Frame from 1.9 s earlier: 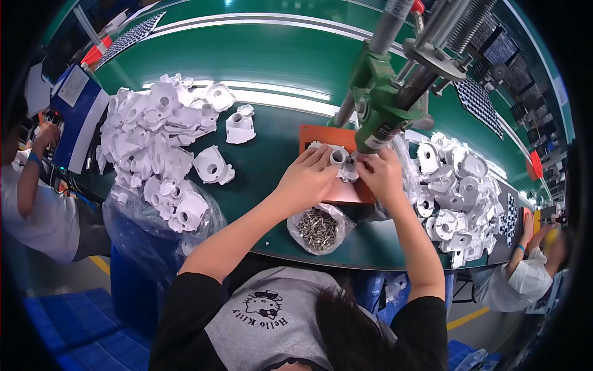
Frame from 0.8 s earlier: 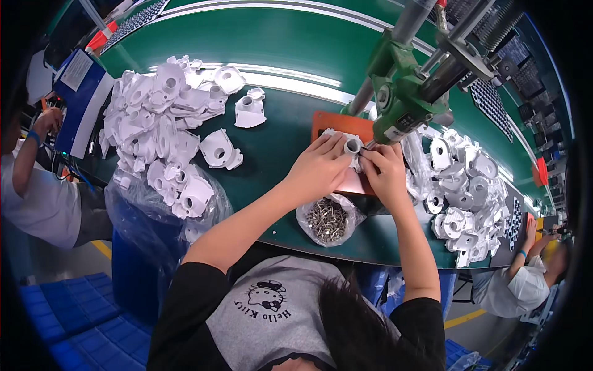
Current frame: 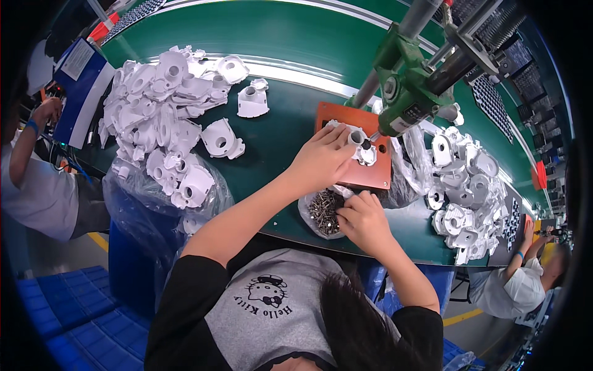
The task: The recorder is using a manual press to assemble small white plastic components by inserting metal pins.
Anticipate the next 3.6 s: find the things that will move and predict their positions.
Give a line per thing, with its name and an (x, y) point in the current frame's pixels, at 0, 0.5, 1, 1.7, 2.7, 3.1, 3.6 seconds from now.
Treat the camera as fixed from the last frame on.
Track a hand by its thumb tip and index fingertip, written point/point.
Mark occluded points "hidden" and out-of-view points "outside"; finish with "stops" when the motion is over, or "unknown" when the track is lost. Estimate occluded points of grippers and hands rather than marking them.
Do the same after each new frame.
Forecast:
right hand: (341, 219)/(340, 211) (338, 215)/(339, 214) (337, 213)/(340, 211) (372, 185)/(374, 180) (371, 141)/(374, 139) (371, 142)/(374, 140) (371, 167)/(368, 144)

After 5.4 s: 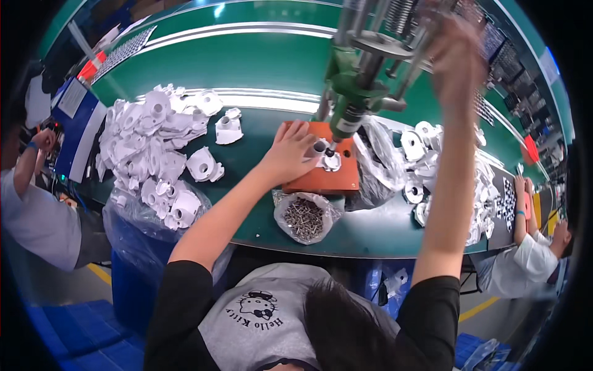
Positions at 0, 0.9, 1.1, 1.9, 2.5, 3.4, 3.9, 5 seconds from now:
white plastic housing assembly: (323, 154) (261, 65) (261, 65) (261, 65) (261, 65) (261, 65) (261, 65) hidden
white plastic housing with tube: (204, 165) (204, 165) (209, 172) (303, 203) (320, 212) (320, 161) (321, 155) (311, 155)
white plastic cover plate: (414, 192) (403, 203) (412, 204) (326, 201) (337, 211) hidden hidden hidden
metal press lever with red knob: (419, 56) (384, 25) stops
left hand: (314, 157)/(312, 136) (235, 145)/(229, 124) (215, 185)/(214, 156) (309, 224)/(320, 216) (312, 233)/(328, 222) (304, 172)/(307, 167) (315, 173)/(312, 165) (322, 191)/(316, 165)
right hand: (450, 35)/(438, 19) (395, 209)/(408, 197) (410, 206)/(418, 200) (328, 212)/(331, 181) (344, 209)/(337, 190) (366, 140)/(365, 133) (370, 144)/(371, 141) (334, 166)/(335, 163)

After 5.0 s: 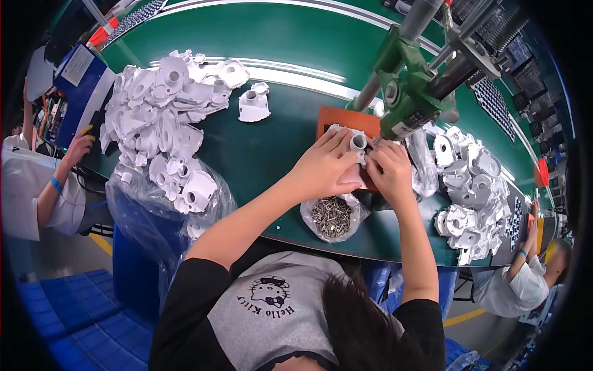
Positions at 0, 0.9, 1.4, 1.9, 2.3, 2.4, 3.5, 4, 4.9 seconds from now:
white plastic housing with tube: (356, 147) (355, 149) (355, 150) (356, 150) (357, 150) (357, 150) hidden (355, 149) (340, 145)
metal press lever with red knob: (448, 20) (448, 20) (448, 20) (448, 20) (448, 20) (448, 20) (448, 20) (448, 20) (431, 25)
right hand: (370, 159)/(372, 156) (325, 222)/(321, 216) (323, 223)/(322, 216) (319, 222)/(321, 218) (325, 219)/(327, 216) (327, 220)/(330, 216) (384, 148)/(380, 121) (382, 147)/(375, 118) (449, 5)/outside

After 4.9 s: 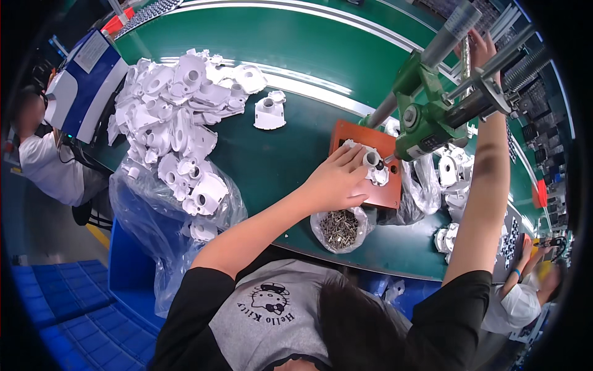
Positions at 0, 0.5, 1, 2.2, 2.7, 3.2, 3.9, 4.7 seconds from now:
white plastic housing with tube: (371, 164) (392, 170) (397, 173) (388, 77) (388, 77) (388, 77) hidden hidden
white plastic housing with tube: (270, 112) (270, 112) (270, 112) (297, 120) (369, 204) (372, 222) (380, 180) (378, 167)
white plastic cover plate: (460, 251) (460, 251) hidden (457, 247) (392, 212) (388, 239) hidden hidden
metal press lever with red knob: (466, 63) (490, 207) (513, 136) (484, 61) stops
left hand: (363, 195)/(364, 169) (370, 207)/(374, 176) (375, 169)/(375, 137) (292, 111)/(294, 101) (370, 196)/(377, 189) (366, 229)/(368, 221) (368, 192)/(374, 186) (374, 204)/(373, 177)
right hand: (484, 43)/(462, 32) (512, 267)/(522, 278) (535, 101)/(529, 82) (447, 247)/(457, 247) (376, 241)/(392, 215) (399, 230)/(382, 212) (423, 182)/(424, 178) (397, 167)/(398, 167)

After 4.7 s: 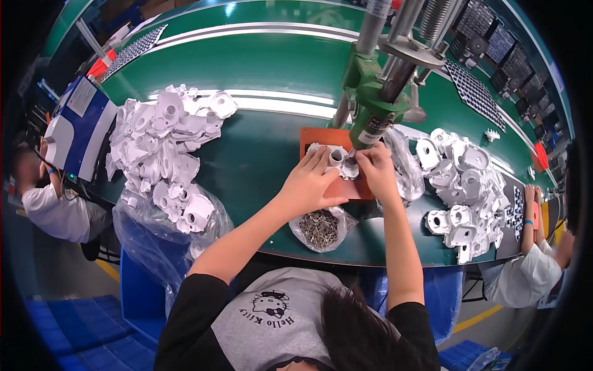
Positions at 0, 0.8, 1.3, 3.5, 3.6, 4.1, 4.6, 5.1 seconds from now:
white plastic housing with tube: (337, 161) (330, 162) (330, 162) (327, 160) (332, 158) (335, 163) (348, 166) (302, 90)
metal press lever with red knob: (399, 23) (399, 23) (399, 23) (431, 173) (431, 177) (431, 183) (436, 82) (427, 59)
left hand: (341, 197)/(333, 172) (343, 189)/(333, 170) (340, 183)/(335, 171) (335, 183)/(331, 172) (336, 183)/(332, 172) (338, 182)/(334, 165) (346, 166)/(343, 145) (298, 114)/(284, 84)
right hand: (356, 156)/(358, 156) (361, 175)/(367, 169) (314, 225)/(319, 220) (494, 228)/(491, 212) (461, 259)/(459, 248) (435, 277)/(425, 274) (441, 52)/(431, 41) (423, 225)/(436, 213)

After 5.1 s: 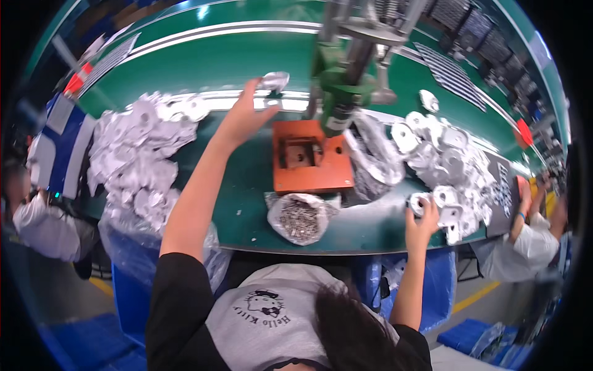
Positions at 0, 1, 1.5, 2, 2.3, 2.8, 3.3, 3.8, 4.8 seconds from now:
white plastic housing with tube: (273, 82) (293, 72) (293, 72) (293, 72) (293, 72) (293, 72) (293, 72) hidden hidden
white plastic housing with tube: (177, 208) (175, 201) (296, 213) (326, 218) (340, 223) (315, 169) (315, 151) stops
white plastic cover plate: (419, 204) (401, 214) (349, 220) (343, 224) (355, 240) hidden hidden hidden hidden
metal press lever with red knob: (399, 46) (371, 11) stops
left hand: (274, 107)/(258, 79) (174, 208)/(172, 206) (326, 231)/(326, 220) (331, 236)/(323, 224) (323, 245)/(332, 221) (300, 194)/(305, 183) (311, 166)/(309, 158) (321, 186)/(314, 162) (312, 173)/(313, 161)
right hand: (411, 211)/(423, 198) (391, 221)/(413, 202) (355, 232)/(371, 186) (346, 221)/(340, 188) (358, 205)/(335, 198) (368, 163)/(369, 155) (371, 147)/(371, 144) (338, 150)/(339, 146) (318, 217)/(316, 210)

